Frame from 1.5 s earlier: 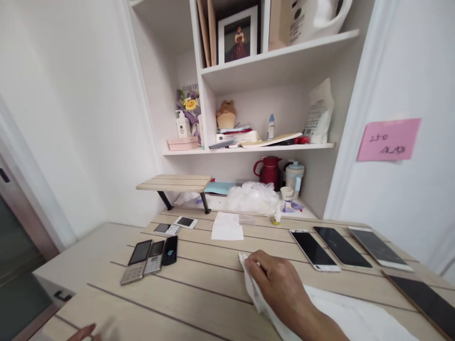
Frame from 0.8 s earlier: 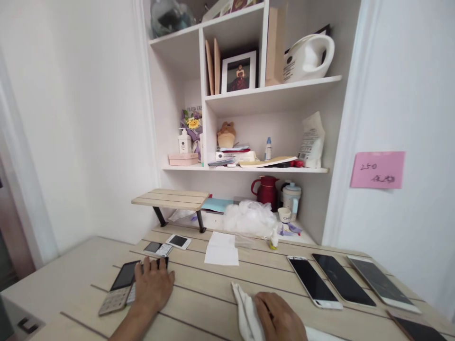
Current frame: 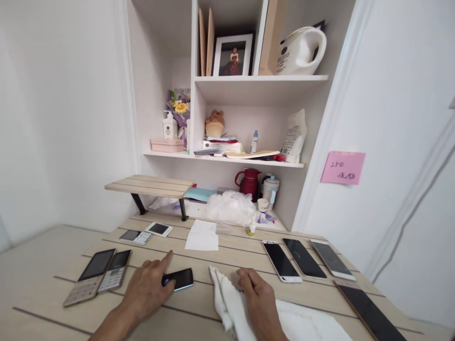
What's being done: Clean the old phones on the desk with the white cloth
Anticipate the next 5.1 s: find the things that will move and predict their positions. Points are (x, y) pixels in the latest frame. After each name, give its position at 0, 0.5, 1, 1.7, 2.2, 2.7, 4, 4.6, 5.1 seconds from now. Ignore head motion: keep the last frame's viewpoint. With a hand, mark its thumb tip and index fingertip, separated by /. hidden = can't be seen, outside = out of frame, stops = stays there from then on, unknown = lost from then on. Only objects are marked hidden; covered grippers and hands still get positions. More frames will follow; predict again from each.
white cloth: (291, 322) (295, 323) (292, 319) (296, 321) (288, 320) (294, 329) (297, 334) stops
small black keypad phone with shiny blue back: (178, 280) (182, 274) (193, 261) (208, 275) (210, 281) (213, 286) stops
left hand: (169, 280)/(171, 253) (171, 288)/(183, 256) (191, 254)/(197, 259) (203, 262)/(214, 275) (209, 266)/(216, 290) (209, 267)/(218, 294) (214, 270)/(221, 294) (212, 272)/(218, 294) (209, 271)/(217, 294)
right hand: (242, 271)/(237, 284) (224, 315)/(221, 276) (237, 279)/(230, 264) (238, 275)/(235, 256) (225, 298)/(216, 275) (231, 295)/(219, 275) (229, 298)/(217, 280) (223, 306)/(211, 283) (227, 301)/(214, 276)

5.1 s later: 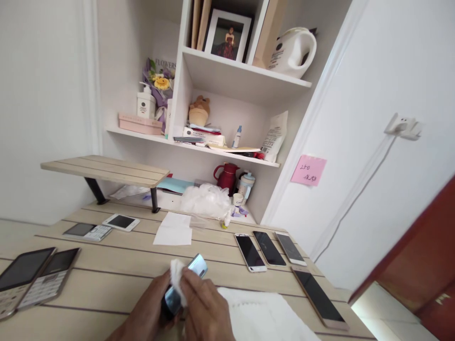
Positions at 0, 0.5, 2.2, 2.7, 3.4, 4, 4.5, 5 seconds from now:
white cloth: (256, 317) (260, 317) (273, 315) (260, 308) (255, 310) (247, 311) (250, 313) (260, 323)
right hand: (197, 301)/(185, 276) (206, 292)/(192, 269) (206, 285)/(195, 266) (198, 292)/(187, 274) (198, 300)/(185, 281) (187, 307)/(176, 290) (184, 310)/(175, 291) (202, 300)/(187, 278)

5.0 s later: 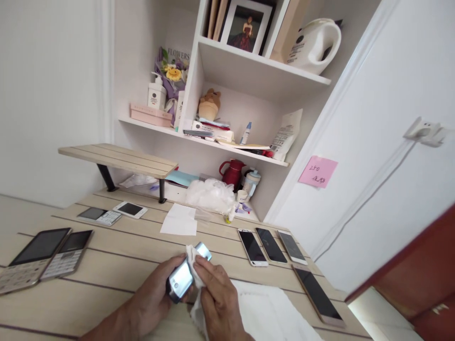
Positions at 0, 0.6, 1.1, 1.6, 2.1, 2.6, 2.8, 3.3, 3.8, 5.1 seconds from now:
white cloth: (263, 313) (259, 310) (266, 303) (270, 302) (274, 308) (273, 309) stops
left hand: (187, 257)/(194, 264) (187, 256)/(194, 275) (194, 263)/(199, 284) (197, 269)/(197, 277) (198, 269)/(197, 277) (199, 270)/(198, 277) (198, 269)/(199, 274) (197, 270)/(200, 267) (200, 273)/(199, 264) (195, 257)/(202, 263)
right hand: (207, 287)/(195, 266) (196, 294)/(189, 274) (218, 277)/(210, 253) (217, 273)/(210, 251) (220, 275)/(211, 249) (220, 276)/(212, 250) (218, 275)/(210, 249) (218, 275)/(210, 248) (216, 278)/(212, 248) (217, 281)/(211, 251)

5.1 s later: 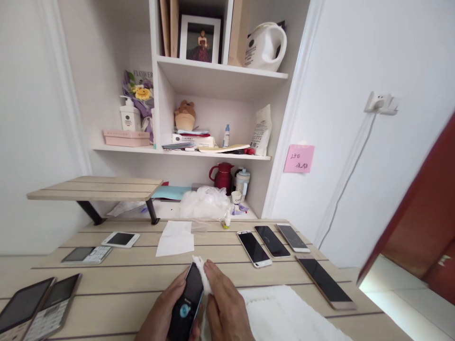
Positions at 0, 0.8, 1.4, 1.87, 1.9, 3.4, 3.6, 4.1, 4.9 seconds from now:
white cloth: (274, 315) (268, 316) (274, 318) (267, 319) (266, 319) (254, 317) stops
small black keypad phone with shiny blue back: (187, 303) (183, 295) (188, 301) (186, 303) (185, 302) (177, 299) (175, 295) (168, 293) (174, 289)
left hand: (191, 278)/(200, 282) (179, 274)/(191, 273) (183, 281)/(192, 278) (179, 275)/(194, 275) (178, 274)/(194, 274) (168, 274)/(182, 279) (168, 272)/(180, 282) (167, 273)/(181, 277) (175, 272)/(185, 271)
right hand: (218, 298)/(206, 268) (193, 314)/(175, 303) (195, 313)/(181, 293) (197, 319)/(177, 303) (194, 321)/(175, 307) (197, 322)/(175, 311) (200, 322)/(177, 310) (195, 323)/(174, 308) (181, 329)/(165, 322)

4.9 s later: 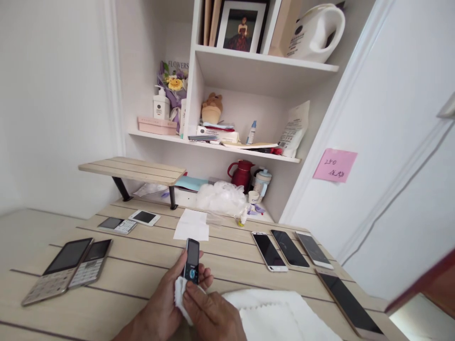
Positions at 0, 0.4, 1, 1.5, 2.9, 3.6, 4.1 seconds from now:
white cloth: (269, 315) (272, 317) (270, 318) (270, 319) (279, 325) (279, 325) (279, 321)
small black keypad phone with shiny blue back: (191, 269) (192, 266) (190, 265) (190, 267) (206, 272) (205, 273) (185, 271)
left hand: (193, 254)/(202, 256) (194, 254)/(202, 255) (191, 252)/(198, 255) (193, 254)/(195, 263) (200, 258)/(212, 255) (201, 258)/(213, 258) (191, 251)/(196, 251)
right hand: (197, 306)/(183, 296) (207, 304)/(192, 284) (216, 304)/(197, 279) (214, 307)/(196, 276) (212, 285)/(203, 295) (207, 294)/(205, 302) (218, 283)/(215, 282)

